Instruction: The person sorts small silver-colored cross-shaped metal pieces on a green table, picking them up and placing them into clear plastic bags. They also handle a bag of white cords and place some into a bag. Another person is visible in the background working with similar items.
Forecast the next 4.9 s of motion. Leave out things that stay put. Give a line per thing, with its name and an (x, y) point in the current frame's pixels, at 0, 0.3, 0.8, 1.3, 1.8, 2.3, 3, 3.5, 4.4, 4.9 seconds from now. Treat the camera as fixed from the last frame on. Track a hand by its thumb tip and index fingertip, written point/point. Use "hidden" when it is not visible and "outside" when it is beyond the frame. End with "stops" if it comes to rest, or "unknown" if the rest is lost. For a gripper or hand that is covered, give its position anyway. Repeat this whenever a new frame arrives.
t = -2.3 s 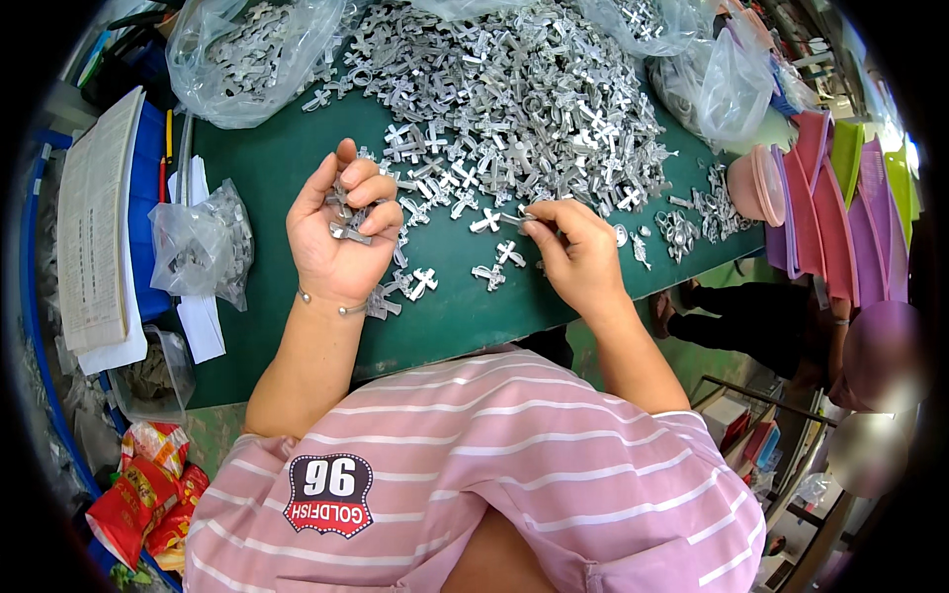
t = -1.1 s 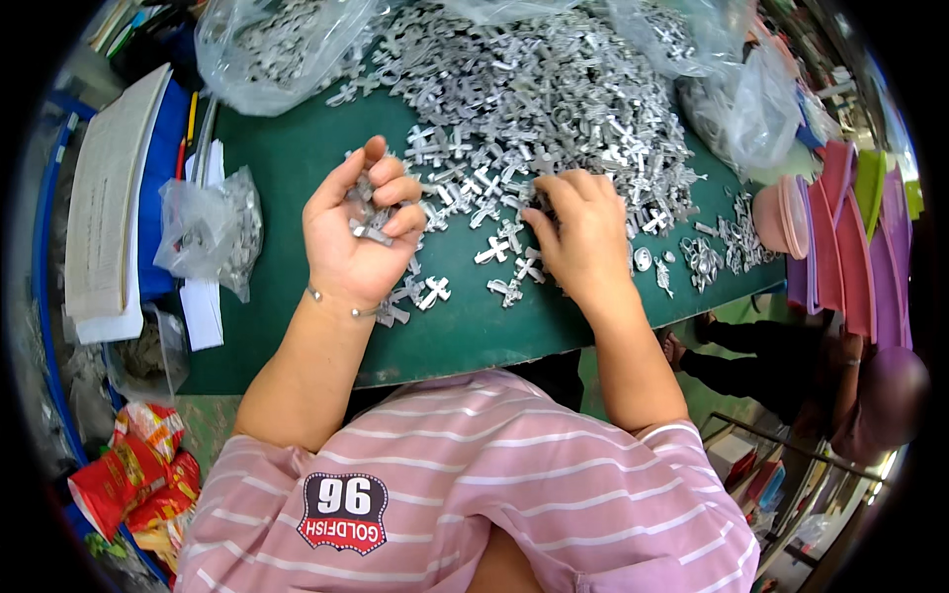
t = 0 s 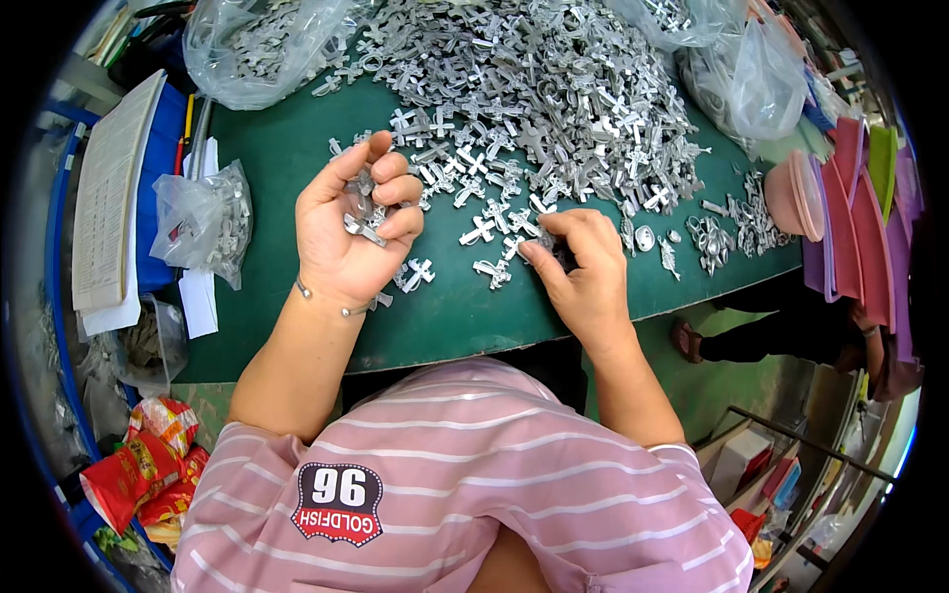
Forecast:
bunch of silver crosses: (365, 211) (407, 307) (452, 307) (446, 307) (445, 317) (445, 323) (458, 339) (455, 308) hidden hidden
slim silver cross: (546, 237) (528, 228) (503, 282) (504, 284) (508, 297) (511, 302) hidden hidden hidden hidden
small silver crucifix: hidden hidden (564, 265) (564, 265) (564, 265) (564, 265) (560, 266) (521, 284) hidden hidden
left hand: (358, 146)/(381, 136) (412, 243)/(439, 237) (484, 296)/(487, 286) (480, 296)/(483, 291) (473, 293)/(484, 283) (474, 297)/(487, 289) (467, 291)/(477, 300) (499, 305)/(502, 296) (198, 186)/(199, 174) (520, 222)/(522, 195)
right hand: (535, 246)/(547, 231) (535, 240)/(543, 233) (517, 302)/(534, 299) (515, 312)/(526, 291) (521, 311)/(539, 296) (522, 324)/(540, 320) (566, 283)/(575, 273) (533, 302)/(545, 292) (529, 289)/(535, 285) (523, 205)/(468, 191)

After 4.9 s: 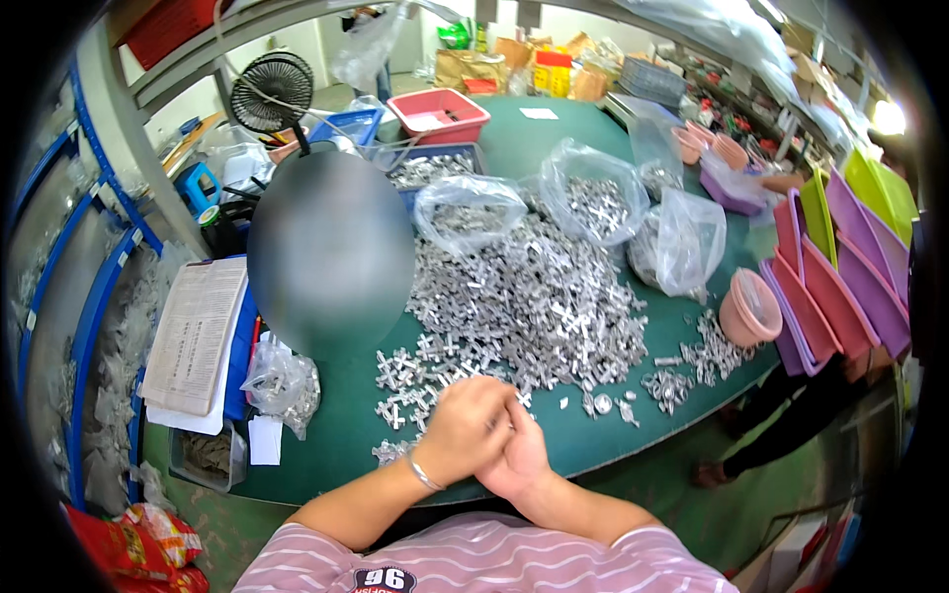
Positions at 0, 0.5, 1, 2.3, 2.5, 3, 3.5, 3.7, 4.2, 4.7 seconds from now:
wide silver cross: hidden hidden hidden (470, 471) (464, 458) (462, 449) (416, 453) (427, 448) (435, 451) (408, 339)
wide silver cross: hidden hidden hidden hidden hidden hidden (520, 386) (508, 402) (440, 452) (410, 341)
left hand: (502, 405)/(502, 388) (427, 416)/(427, 406) (428, 455)/(420, 422) (439, 425)/(488, 429) (413, 412)/(474, 410) (454, 445)/(470, 410) (410, 432)/(433, 415) (401, 410)/(454, 401) (394, 405)/(469, 403) (381, 334)/(406, 319)
right hand: (509, 395)/(472, 388) (625, 191)/(610, 184) (532, 419)/(522, 403) (495, 446)/(494, 438) (522, 360)/(526, 347) (531, 350)/(523, 344) (523, 382)/(513, 368) (513, 399)/(500, 385) (457, 456)/(447, 435) (528, 397)/(522, 385)

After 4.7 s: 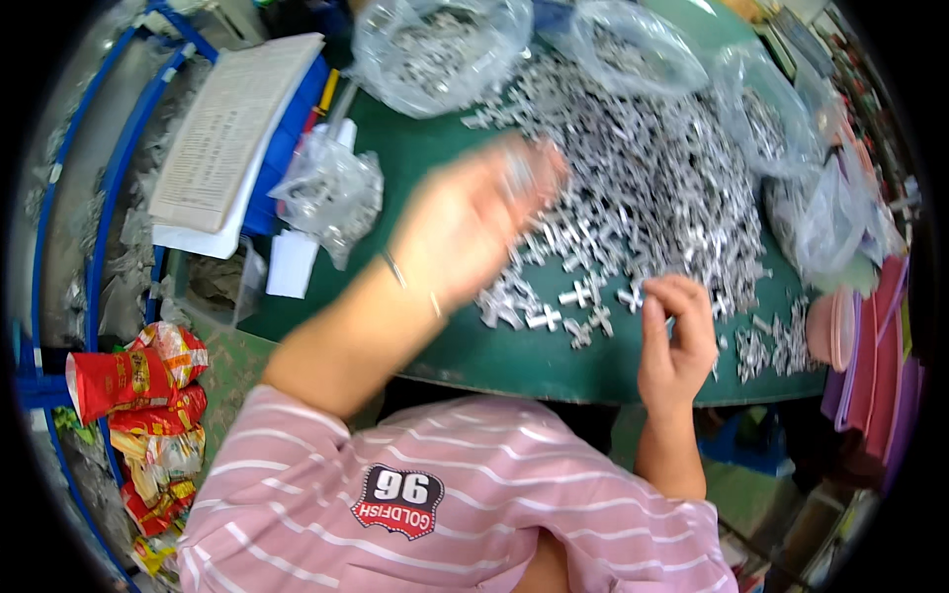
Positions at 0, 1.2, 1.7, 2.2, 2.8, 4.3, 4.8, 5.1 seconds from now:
small silver crucifix: hidden (596, 332) (540, 364) (542, 361) (544, 358) hidden hidden hidden
small silver cross: hidden (629, 297) (631, 302) (597, 339) (565, 347) hidden hidden hidden
small silver crucifix: hidden hidden hidden hidden hidden (569, 293) (577, 302) (572, 318)
left hand: (483, 153)/(520, 143) (571, 332)/(583, 333) (559, 341)/(572, 340) (574, 341)/(581, 342) (554, 318)/(576, 338) (297, 196)/(290, 190) (533, 312)/(535, 289) (553, 325)/(554, 315)
right hand: (646, 301)/(648, 285) (606, 349)/(607, 343) (638, 306)/(639, 299) (619, 335)/(603, 327) (600, 342)/(602, 333) (604, 312)/(602, 305) (585, 307)/(580, 299) (584, 321)/(576, 300)

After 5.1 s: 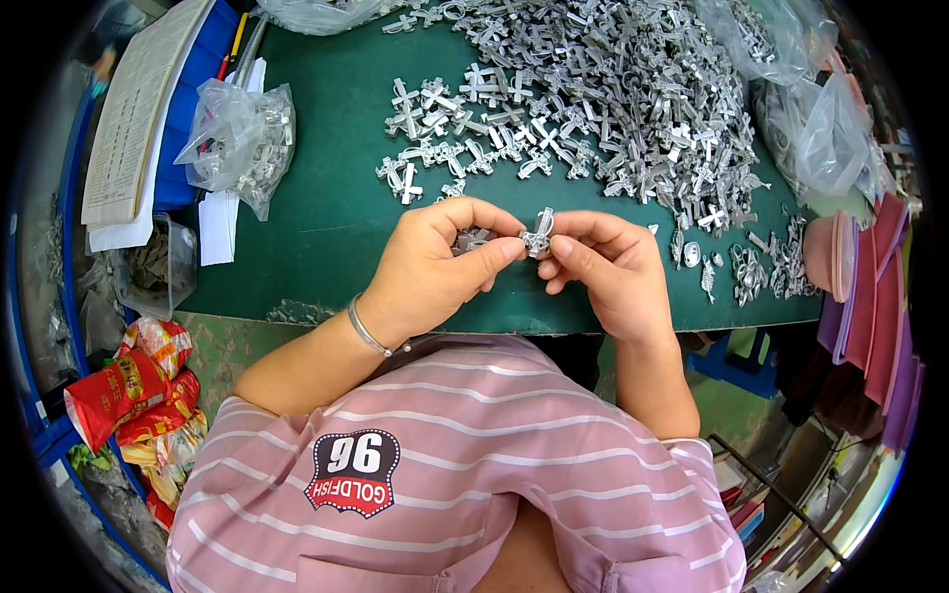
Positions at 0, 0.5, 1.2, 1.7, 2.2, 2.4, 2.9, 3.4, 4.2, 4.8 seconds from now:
small silver crucifix: (538, 236) (525, 228) (516, 244) hidden hidden hidden hidden hidden hidden hidden
small silver crucifix: (543, 254) (543, 254) (543, 254) (543, 254) (543, 254) (548, 256) (542, 276) (537, 295) stops
small silver cross: (501, 239) (501, 239) (501, 239) (501, 239) (501, 239) (501, 239) (501, 238) (515, 252) (521, 249) (410, 304)
left hand: (515, 247)/(517, 234) (504, 226)/(508, 215) (487, 236)/(486, 220) (196, 147)/(185, 142) (173, 125)/(173, 111) (306, 168)/(306, 157) (455, 252)/(455, 230) (502, 253)/(501, 230) (488, 259)/(502, 248) (423, 267)/(438, 266)
right hand: (554, 239)/(542, 214) (555, 242)/(545, 223) (545, 259)/(546, 242) (594, 237)/(591, 227) (551, 270)/(565, 239) (550, 277)/(557, 243) (531, 258)/(529, 227) (534, 241)/(523, 246) (543, 250)/(535, 227) (509, 233)/(506, 219)

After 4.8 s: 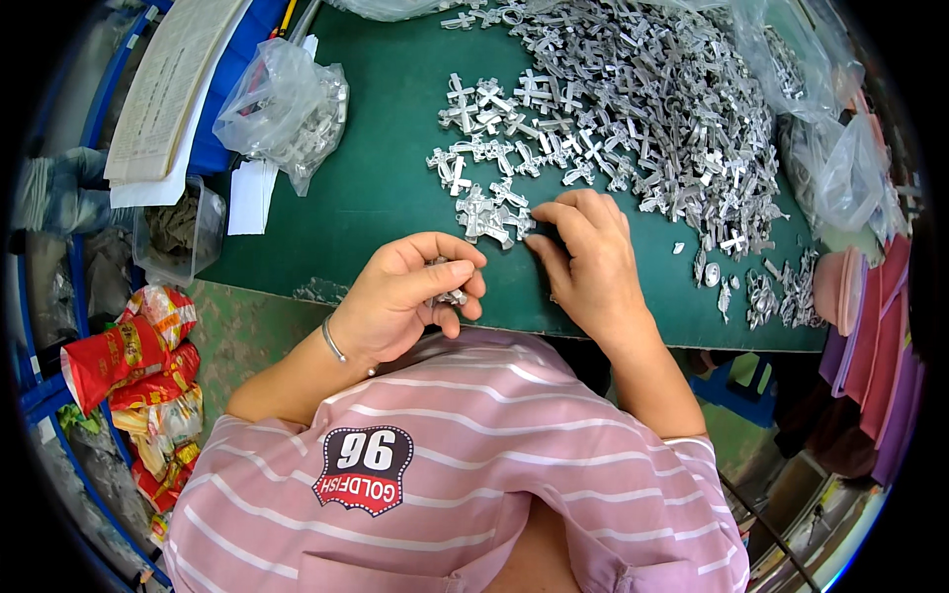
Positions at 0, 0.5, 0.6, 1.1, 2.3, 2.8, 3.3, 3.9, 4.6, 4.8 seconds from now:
small silver cross: (449, 294) (452, 291) (455, 293) (482, 299) hidden (417, 211) (418, 200) (568, 186) hidden hidden
small silver crucifix: (519, 222) (533, 225) (545, 230) (539, 259) hidden hidden hidden hidden hidden hidden
small silver cross: hidden hidden hidden hidden (511, 194) (529, 231) (440, 191) (566, 191) hidden hidden
left hand: (465, 259)/(477, 260) (471, 259)/(484, 259) (474, 259)/(487, 258) (506, 263)/(512, 270) (264, 80)/(271, 70) (446, 185)/(456, 182) (401, 141)/(457, 158) (451, 155)/(474, 137) (444, 219)/(456, 203) (443, 207)/(454, 192)
right hand: (546, 236)/(546, 222) (559, 238)/(562, 229) (568, 244)/(571, 236) (560, 263)/(558, 250) (536, 209)/(535, 194) (549, 241)/(552, 220) (488, 228)/(497, 187) (598, 147)/(565, 140) (504, 234)/(515, 201) (501, 213)/(510, 197)

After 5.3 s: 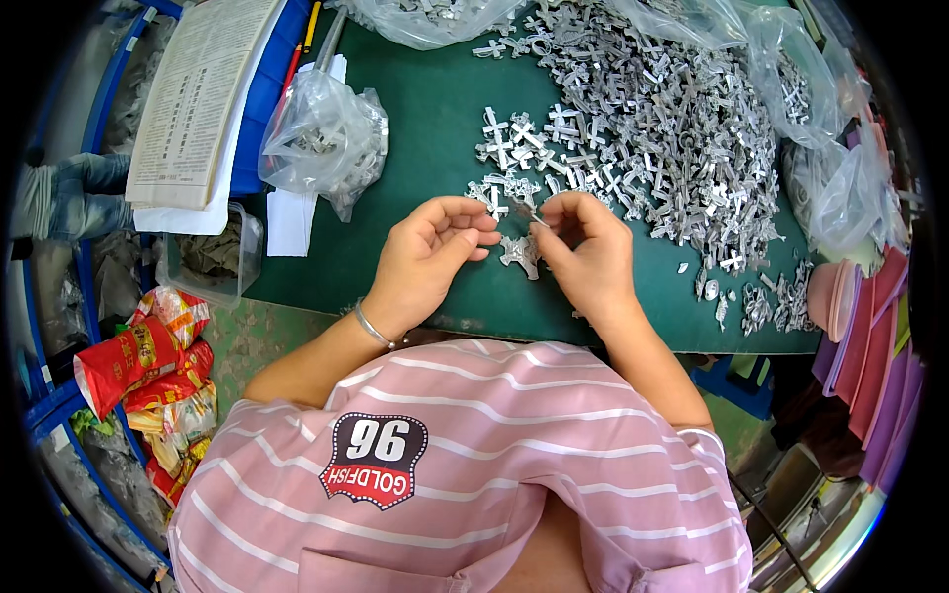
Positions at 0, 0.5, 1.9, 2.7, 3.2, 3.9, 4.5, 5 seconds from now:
wide silver cross: (526, 213) (478, 258) hidden hidden hidden hidden hidden hidden
wide silver cross: hidden hidden (520, 259) (515, 258) (546, 238) (479, 249) (494, 241) (483, 231)
wide silver cross: hidden hidden hidden hidden hidden hidden (545, 223) (504, 250)
left hand: (474, 228)/(486, 208) (429, 176)/(516, 203) (441, 179)/(506, 192) (422, 191)/(462, 196) (456, 204)/(506, 216) (450, 200)/(511, 227) (455, 188)/(524, 215) (491, 240)/(518, 209)
right hand: (535, 227)/(546, 213) (545, 252)/(547, 233) (542, 181)/(546, 176) (528, 277)/(531, 247) (566, 227)/(551, 228) (531, 215)/(544, 199) (564, 233)/(556, 214) (568, 222)/(564, 202)

